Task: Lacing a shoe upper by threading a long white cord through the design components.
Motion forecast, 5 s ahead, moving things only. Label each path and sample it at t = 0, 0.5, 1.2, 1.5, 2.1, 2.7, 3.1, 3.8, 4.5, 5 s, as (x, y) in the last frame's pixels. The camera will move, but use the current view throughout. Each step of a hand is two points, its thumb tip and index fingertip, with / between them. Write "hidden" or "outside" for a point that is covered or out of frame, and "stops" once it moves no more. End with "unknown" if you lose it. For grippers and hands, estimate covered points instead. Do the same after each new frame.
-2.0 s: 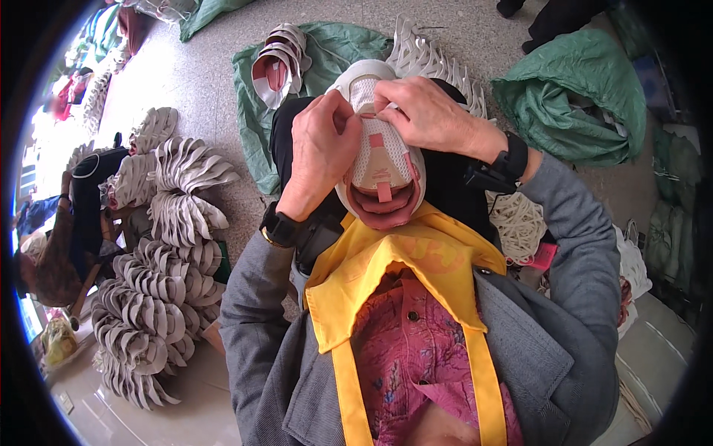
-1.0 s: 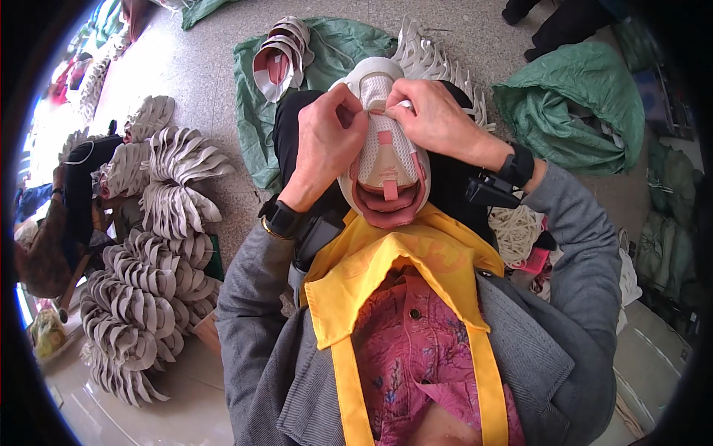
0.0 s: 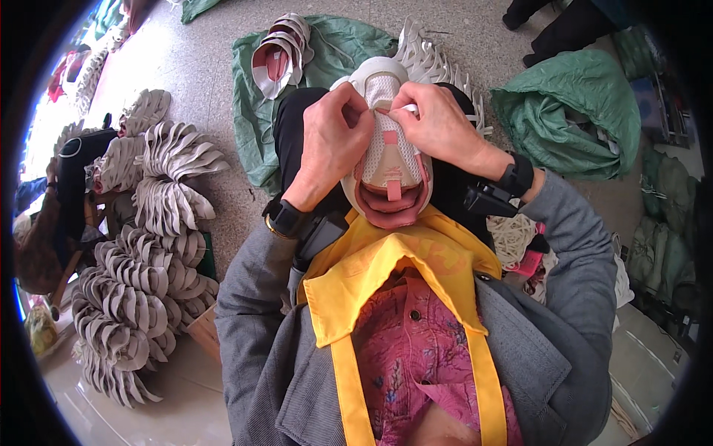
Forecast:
long white shoelace: (396, 110) (398, 111) (391, 111) (396, 110) (379, 108) (383, 107) (365, 110) (379, 110) (376, 108) (382, 107)
left hand: (367, 112)/(361, 109) (369, 113)/(361, 111) (371, 114)/(363, 112) (370, 115)/(362, 113) (367, 111)/(360, 110) (371, 105)/(371, 100) (282, 122)/(278, 117) (299, 123)/(305, 113) (135, 193)/(134, 193) (128, 193)/(129, 194)
right hand: (394, 108)/(401, 107) (403, 109)/(408, 106) (396, 107)/(402, 101) (401, 108)/(407, 104) (391, 109)/(395, 100) (396, 106)/(399, 98) (434, 111)/(435, 109) (448, 121)/(447, 118) (525, 146)/(519, 144) (590, 166)/(586, 161)

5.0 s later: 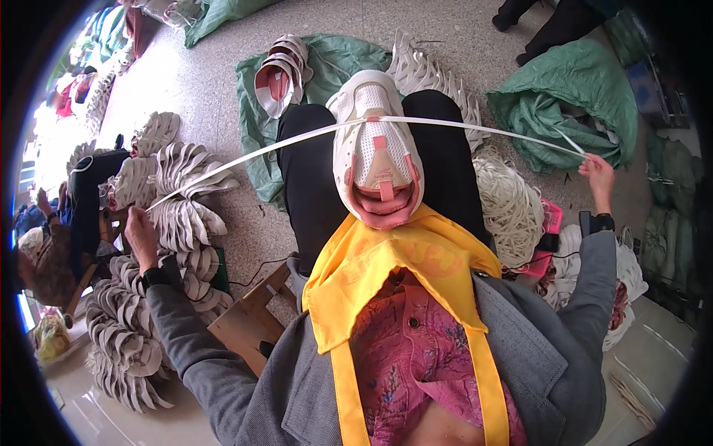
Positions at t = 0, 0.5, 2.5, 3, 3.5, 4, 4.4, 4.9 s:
left hand: (140, 212)/(141, 213) (120, 228)/(118, 229) (339, 159)/(332, 160) (344, 137)/(336, 137) (346, 121)/(340, 123) (346, 126)/(343, 126) (348, 122)/(344, 123) (352, 125)/(342, 127)
right hand: (588, 157)/(584, 152) (606, 173)/(602, 165) (397, 178)/(406, 142) (415, 124)/(402, 113) (408, 118)/(401, 113) (399, 122)/(398, 116) stops

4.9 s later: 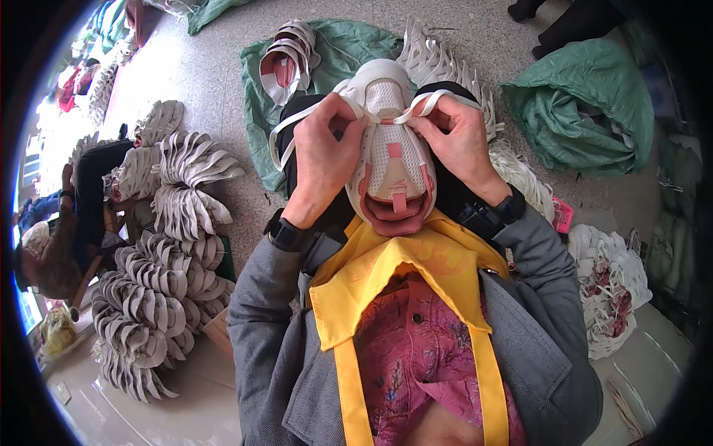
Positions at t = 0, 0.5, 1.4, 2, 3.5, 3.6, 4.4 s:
left hand: (362, 119)/(351, 120) (362, 119)/(351, 119) (380, 125)/(355, 119) (394, 128)/(366, 111) (366, 135)/(362, 113) (365, 134)/(363, 113) (364, 127)/(363, 118)
right hand: (410, 118)/(412, 111) (407, 115)/(415, 112) (412, 137)/(417, 118) (419, 124)/(416, 113) (413, 131)/(415, 125) (412, 132)/(414, 125) (379, 130)/(389, 125)

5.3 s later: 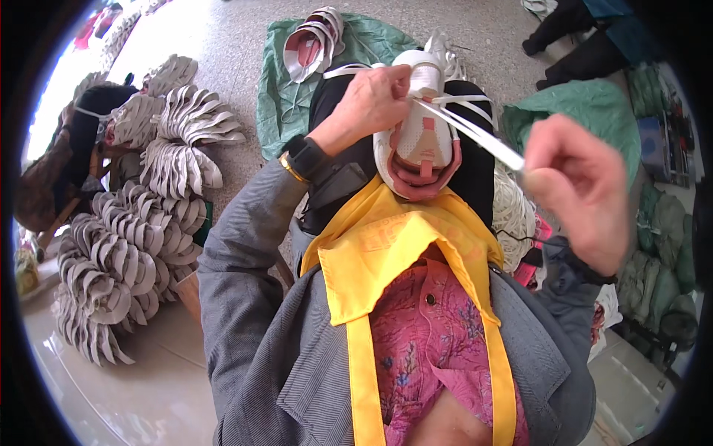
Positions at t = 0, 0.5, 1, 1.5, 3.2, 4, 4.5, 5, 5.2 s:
white and pink shoe upper: (421, 128) (423, 125) (466, 128) (466, 128) (409, 129) stops
long white shoelace: (429, 106) (448, 87) (491, 72) (484, 72) hidden (433, 96) (392, 107) (415, 105) (416, 107)
left hand: (404, 98)/(396, 90) (415, 78)/(411, 75) (479, 54)/(469, 47) (485, 41)/(481, 58) (426, 112)/(421, 80) (371, 92)/(356, 90) (206, 144)/(200, 138) (394, 95)/(389, 90) (397, 98)/(395, 93)
right hand: (529, 171)/(536, 172) (514, 66)/(498, 83) (510, 55)/(492, 65) (511, 30)/(491, 25) unknown

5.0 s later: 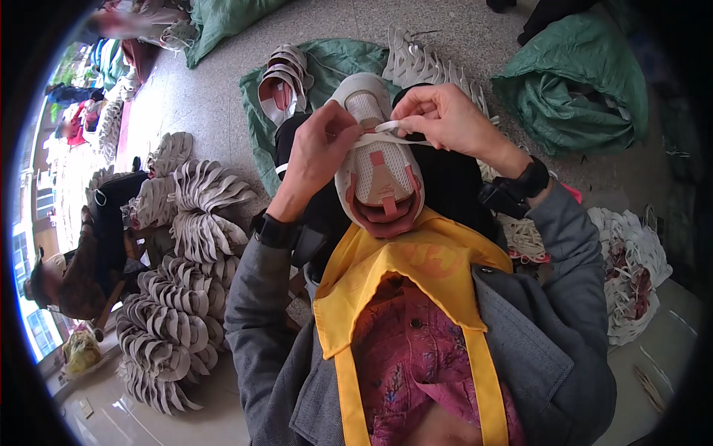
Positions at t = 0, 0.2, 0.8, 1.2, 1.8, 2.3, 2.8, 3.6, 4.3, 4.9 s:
left hand: (353, 131)/(347, 127) (358, 132)/(355, 127) (360, 129)/(355, 133) (353, 132)/(352, 139) (351, 133)/(349, 139) (361, 147)/(353, 135) (359, 147)/(347, 147) (321, 178)/(307, 174) (312, 168)/(302, 169) (224, 199)/(219, 201)
right hand: (401, 120)/(397, 118) (401, 113)/(398, 114) (393, 101)/(388, 110) (388, 106)/(386, 112) (409, 125)/(412, 124) (464, 162)/(475, 166) (408, 125)/(404, 113) (402, 133)/(399, 126) (424, 142)/(425, 139) (544, 142)/(543, 140)

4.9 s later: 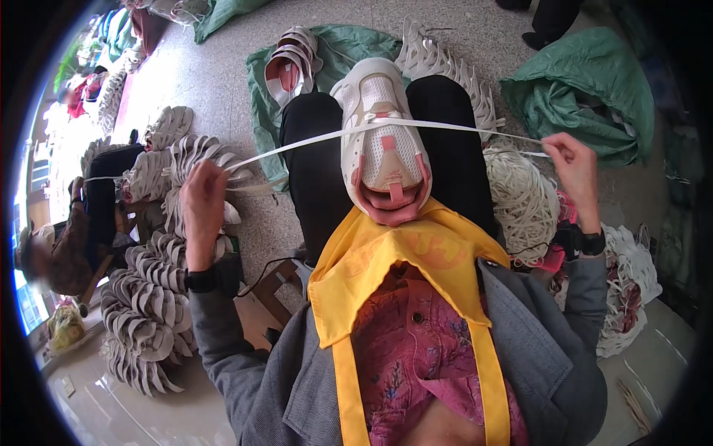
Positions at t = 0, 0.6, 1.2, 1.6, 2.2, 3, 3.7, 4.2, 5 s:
left hand: (220, 175)/(215, 177) (132, 215)/(133, 221) (121, 205)/(120, 205) (249, 201)/(246, 205) (344, 123)/(341, 126) (353, 125)/(354, 127) (352, 130)/(343, 132) (354, 132)/(339, 131) (388, 138)/(363, 125)
right hand: (549, 146)/(549, 144) (610, 162)/(608, 158) (595, 142)/(594, 145) (549, 132)/(540, 129) (425, 108)/(419, 101) (427, 117)/(421, 111) (410, 123)/(411, 120) (409, 142)/(424, 124) (419, 134)/(418, 121)

